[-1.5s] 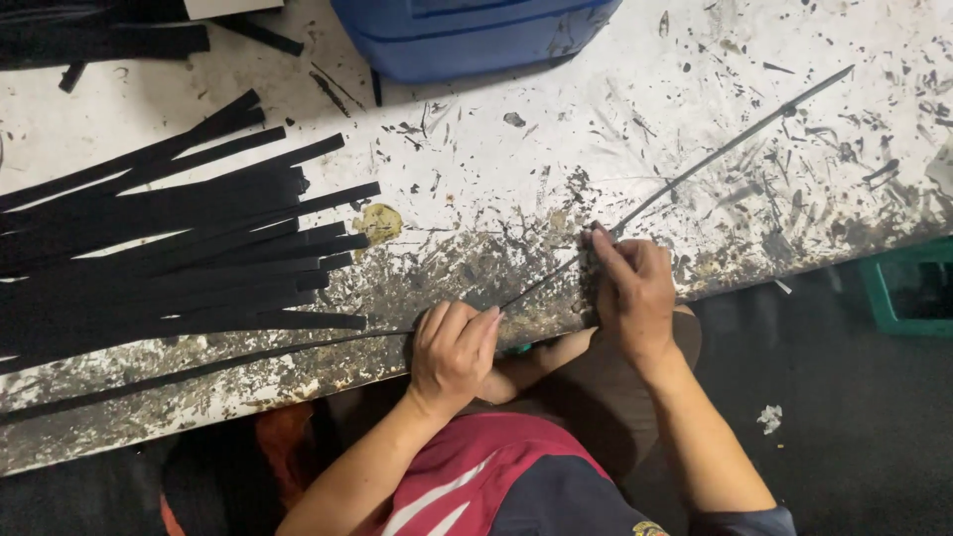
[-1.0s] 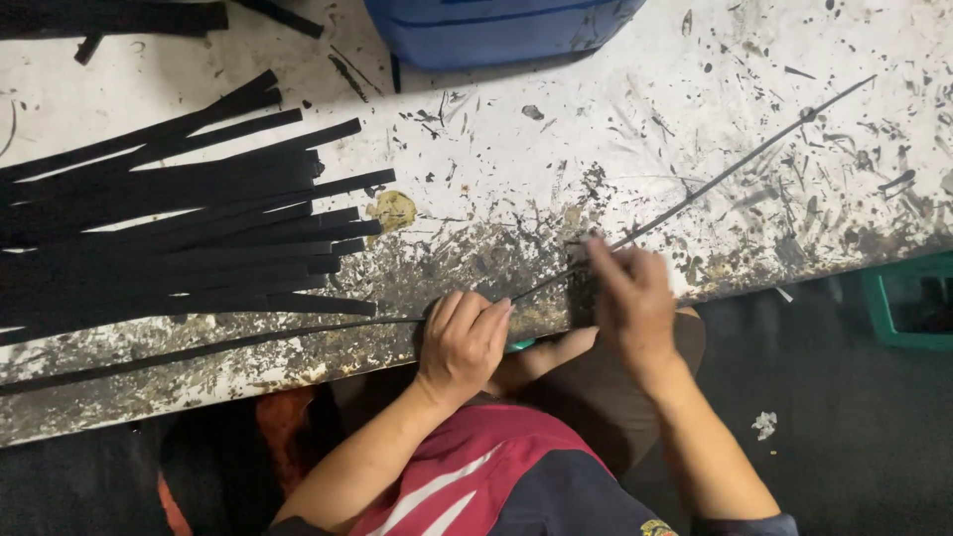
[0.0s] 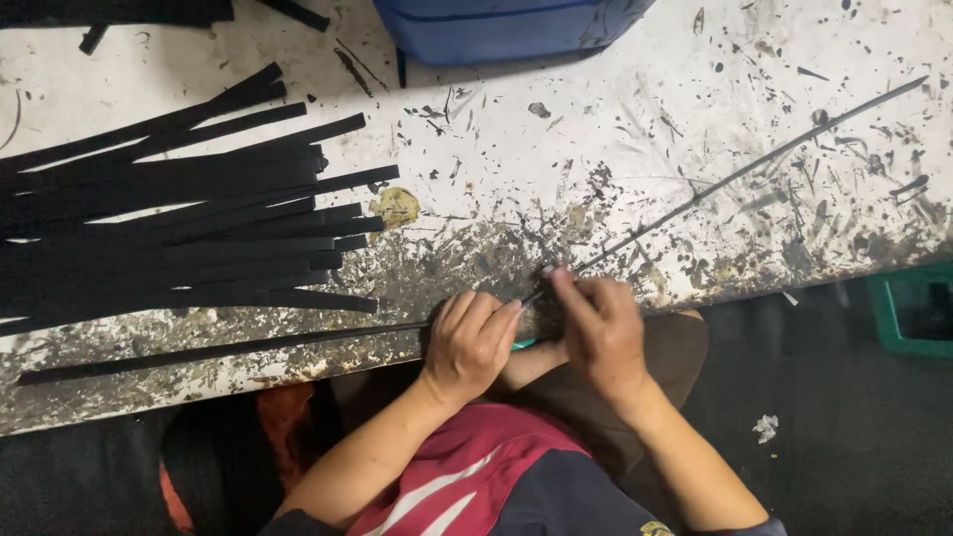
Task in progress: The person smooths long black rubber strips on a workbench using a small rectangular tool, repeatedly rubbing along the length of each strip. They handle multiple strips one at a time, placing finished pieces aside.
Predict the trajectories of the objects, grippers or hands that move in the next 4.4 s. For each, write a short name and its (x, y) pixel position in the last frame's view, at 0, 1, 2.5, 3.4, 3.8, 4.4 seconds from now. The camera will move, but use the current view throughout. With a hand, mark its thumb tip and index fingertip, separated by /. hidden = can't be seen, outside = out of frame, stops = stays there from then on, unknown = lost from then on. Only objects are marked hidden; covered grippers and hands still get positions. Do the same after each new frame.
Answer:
long black rubber strip: (499, 311) (496, 311) (527, 298) (544, 290) (565, 279) (560, 285)
small dark rectangular tool: (551, 290) (595, 260) (589, 264) (532, 297) (505, 307) (574, 279)
left hand: (516, 308)/(518, 307) (516, 305)/(515, 308) (511, 310)/(509, 314) stops
right hand: (578, 303)/(557, 277) (617, 274)/(596, 239) (606, 282)/(592, 253) (557, 313)/(536, 286) (530, 331)/(506, 307) (591, 291)/(574, 266)

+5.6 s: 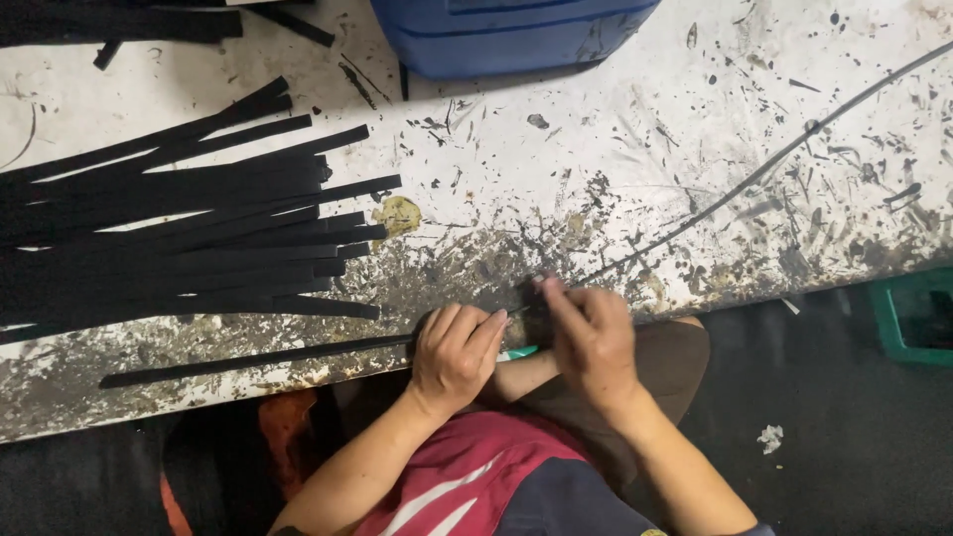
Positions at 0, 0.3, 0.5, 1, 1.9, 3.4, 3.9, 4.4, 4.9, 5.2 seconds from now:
long black rubber strip: (581, 283) (584, 287) (586, 282) (588, 285) (615, 271) (651, 253) (653, 251) (653, 255) (692, 276) (694, 274)
small dark rectangular tool: (543, 298) (614, 276) (528, 309) (612, 273) (612, 275) (577, 285) (522, 308) (618, 268) (554, 290) (531, 301)
left hand: (499, 319)/(503, 317) (501, 321)/(507, 317) (501, 322)/(507, 318) (486, 327)/(490, 323) (508, 318)/(510, 316) (518, 314)/(518, 314) (509, 316)/(511, 318) (485, 327)/(483, 325) (514, 313)/(515, 313) (516, 313)/(517, 313)
right hand: (564, 311)/(548, 288) (630, 289)/(619, 267) (554, 328)/(533, 306) (627, 284)/(613, 259) (624, 296)/(614, 266) (597, 293)/(581, 271) (549, 324)/(527, 297) (638, 280)/(621, 252) (577, 298)/(558, 272) (557, 314)/(537, 290)

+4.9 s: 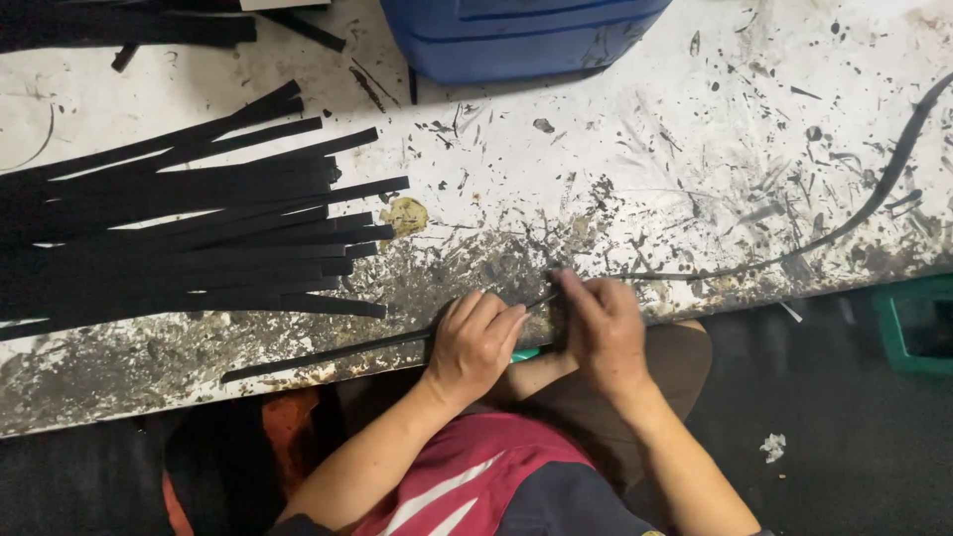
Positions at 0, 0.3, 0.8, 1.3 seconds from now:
long black rubber strip: (697, 275) (699, 273) (702, 261) (709, 260)
small dark rectangular tool: (560, 290) (536, 300) (621, 268) (629, 269)
left hand: (520, 312)/(522, 311) (522, 312)/(524, 311) (523, 313)/(522, 314) (480, 321)/(480, 321)
right hand: (582, 298)/(563, 272) (562, 314)/(542, 290) (636, 283)/(625, 257) (640, 285)/(630, 259)

